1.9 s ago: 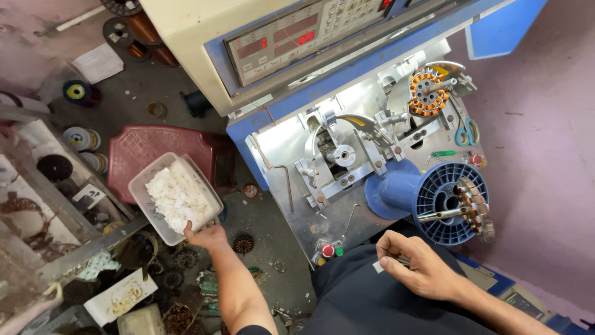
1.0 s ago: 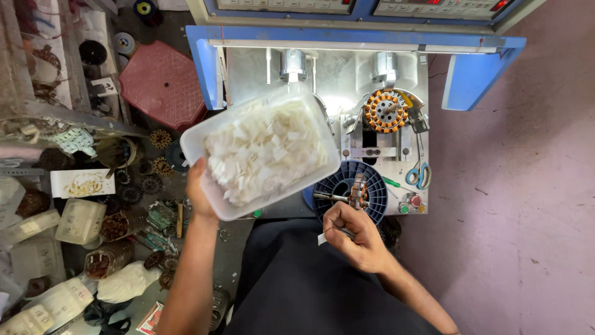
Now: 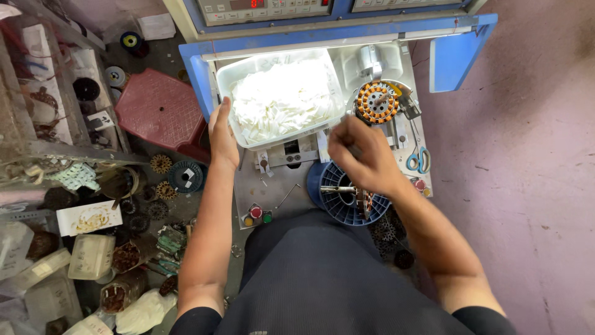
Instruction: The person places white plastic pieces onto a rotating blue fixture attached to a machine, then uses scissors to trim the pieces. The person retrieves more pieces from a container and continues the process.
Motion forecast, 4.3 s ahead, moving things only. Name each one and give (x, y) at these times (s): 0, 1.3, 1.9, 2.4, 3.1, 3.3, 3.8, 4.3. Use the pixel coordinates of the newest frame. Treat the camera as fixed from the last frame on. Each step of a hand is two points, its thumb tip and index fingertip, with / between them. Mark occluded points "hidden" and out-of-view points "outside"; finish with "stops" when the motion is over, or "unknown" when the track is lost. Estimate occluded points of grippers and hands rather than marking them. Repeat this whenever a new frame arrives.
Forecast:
clear plastic tub of white pieces: (281, 97) (281, 109) stops
blue-handled scissors: (416, 154) (416, 154) (418, 150) (410, 209) (393, 217) (393, 219) (397, 206) (375, 180)
small white plastic piece: hidden (258, 137) (354, 138) (383, 138) (382, 154) (382, 156) (379, 163) (376, 212)
left hand: (226, 102)/(230, 99) (266, 134)/(257, 130) (361, 138)/(354, 132) (388, 140)/(384, 130) (384, 156)/(384, 149) (385, 157)/(384, 150) (386, 166)/(381, 158) (374, 197)/(384, 182)
right hand: (335, 149)/(338, 147) (427, 131)/(424, 132) (417, 163)/(422, 160) (408, 242)/(399, 219) (384, 251)/(383, 229) (384, 251)/(385, 231) (394, 225)/(406, 217) (384, 214)/(389, 204)

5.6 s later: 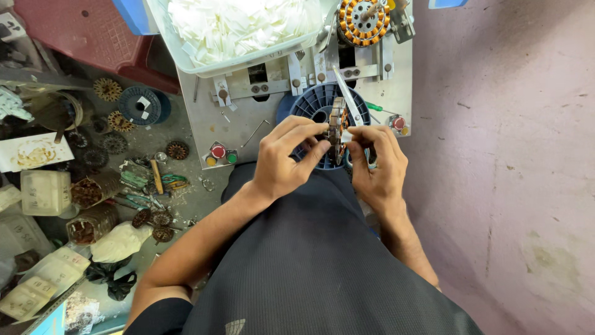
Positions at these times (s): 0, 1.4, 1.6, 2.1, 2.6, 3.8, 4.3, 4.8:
blue-handled scissors: (356, 116) (356, 116) (356, 116) (356, 116) (355, 125) (351, 141) (335, 138) (334, 140)
small white plastic piece: (346, 136) (338, 127) (335, 126) hidden hidden hidden hidden hidden
small white plastic piece: hidden hidden hidden hidden hidden (285, 23) (304, 31) (313, 42)
left hand: (326, 143)/(325, 131) (323, 130)/(327, 123) (324, 130)/(327, 123) (315, 103)/(313, 93) (228, 16)/(228, 11) (290, 24)/(289, 14) (317, 36)/(312, 2) (320, 41)/(320, 31)
right hand: (348, 139)/(354, 128) (344, 131)/(346, 125) (340, 129)/(342, 125) (348, 131)/(350, 124) (350, 155)/(371, 137) (340, 189)/(333, 157) (321, 178)/(325, 159) (319, 176)/(323, 159)

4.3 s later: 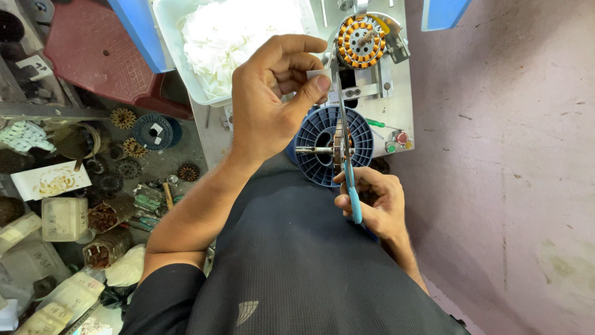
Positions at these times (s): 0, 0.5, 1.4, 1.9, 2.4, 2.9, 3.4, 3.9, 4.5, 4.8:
blue-handled scissors: (347, 160) (346, 162) (373, 144) (360, 132) stops
small white plastic piece: (318, 76) (325, 83) (338, 105) (377, 158) (379, 161) (377, 169) (362, 142) (343, 147) stops
left hand: (329, 80)/(323, 52) (332, 83)/(331, 74) (347, 111)/(344, 99) (372, 154)/(370, 152) (376, 163)/(378, 159) (372, 173)/(377, 168) (360, 182)/(346, 110) (352, 181)/(343, 126) (346, 165)/(333, 138) (340, 158)/(336, 141)
right hand: (336, 199)/(338, 180) (334, 198)/(336, 180) (367, 169)/(383, 163) (379, 165)/(382, 157) (380, 165)/(383, 158) (375, 172)/(381, 165) (364, 147)/(368, 134) (347, 148)/(347, 141) stops

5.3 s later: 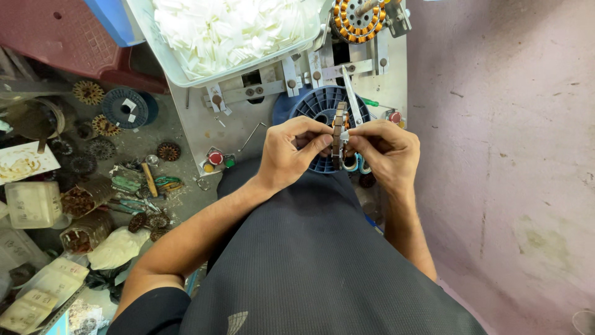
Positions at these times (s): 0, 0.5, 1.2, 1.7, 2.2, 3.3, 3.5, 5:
blue-handled scissors: (357, 117) (357, 117) (357, 117) (357, 117) (357, 117) (357, 126) (359, 127) (379, 129)
copper-wound stator with steel shaft: (339, 136) (341, 135) (321, 119) (300, 91) (304, 87) (339, 119) stops
small white plastic piece: (344, 135) (342, 135) (337, 130) (334, 124) (338, 121) hidden hidden hidden
left hand: (330, 137)/(331, 130) (329, 138)/(331, 129) (323, 133)/(325, 126) (321, 129)/(319, 120) (325, 125)/(323, 120) (237, 23)/(226, 5) (235, 24)/(227, 9) (238, 14)/(244, 9)
right hand: (351, 136)/(352, 130) (347, 138)/(350, 132) (342, 135)/(344, 129) (340, 135)/(344, 128) (342, 131)/(346, 125) (347, 153)/(364, 145) (347, 153)/(364, 148) (358, 162)/(365, 148)

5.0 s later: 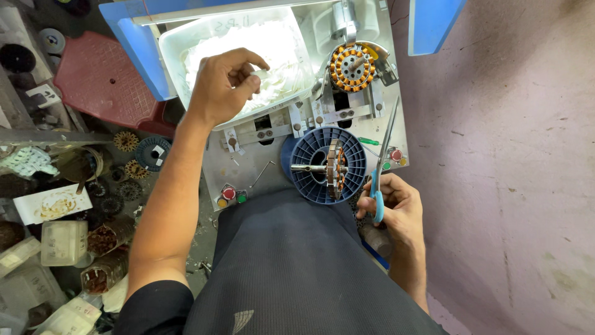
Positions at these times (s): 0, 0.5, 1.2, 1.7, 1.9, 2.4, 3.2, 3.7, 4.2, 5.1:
blue-handled scissors: (378, 169) (351, 173) (344, 173) (347, 175) (347, 175) (369, 166) (354, 152) stops
small white plastic piece: (258, 76) (295, 86) (324, 103) (327, 104) (327, 104) (326, 111) (361, 176) (359, 183) (360, 183) (352, 172)
left hand: (257, 79)/(261, 75) (303, 90)/(303, 73) (329, 103)/(327, 94) (328, 105)/(328, 96) (328, 106)/(328, 97) (332, 118)/(331, 107) (353, 179)/(357, 175) (348, 180)/(352, 178) (352, 183)/(355, 177) (344, 187)/(348, 164)
right hand: (361, 199)/(367, 186) (337, 213)/(335, 188) (330, 209)/(334, 192) (332, 211)/(337, 195) (333, 210)/(338, 196) (351, 186)/(365, 179) (367, 180)/(372, 174) (359, 185)/(368, 179) (364, 185)/(369, 180) (355, 175)/(360, 165)

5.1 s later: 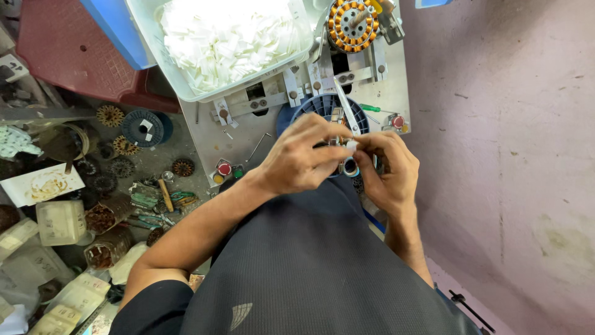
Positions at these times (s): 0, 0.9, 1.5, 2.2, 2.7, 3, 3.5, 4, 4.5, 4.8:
blue-handled scissors: (353, 127) (353, 127) (353, 127) (353, 127) (353, 127) (356, 135) (356, 134) (355, 136) (389, 142) (361, 153)
copper-wound stator with steel shaft: (336, 126) (338, 141) (344, 134) (337, 137) stops
small white plastic piece: (351, 146) (346, 134) (348, 140) (339, 138) (337, 132) hidden hidden hidden hidden hidden
small white plastic piece: hidden hidden hidden hidden hidden hidden hidden hidden (281, 47) (348, 65)
left hand: (343, 163)/(348, 138) (347, 169)/(348, 115) (336, 145)/(335, 132) (327, 141)/(328, 132) (319, 132)/(321, 116) (241, 58)/(229, 46) (225, 45)/(218, 39) (228, 41)/(221, 27) (282, 46)/(280, 36) (352, 65)/(351, 50)
right hand: (355, 149)/(361, 138) (350, 140)/(347, 133) (353, 142)/(357, 136) (342, 139)/(343, 133) (346, 141)/(348, 133) (361, 149)/(368, 139) (358, 159)/(374, 147) (349, 165)/(365, 150) (374, 168)/(382, 157) (349, 187)/(347, 165)

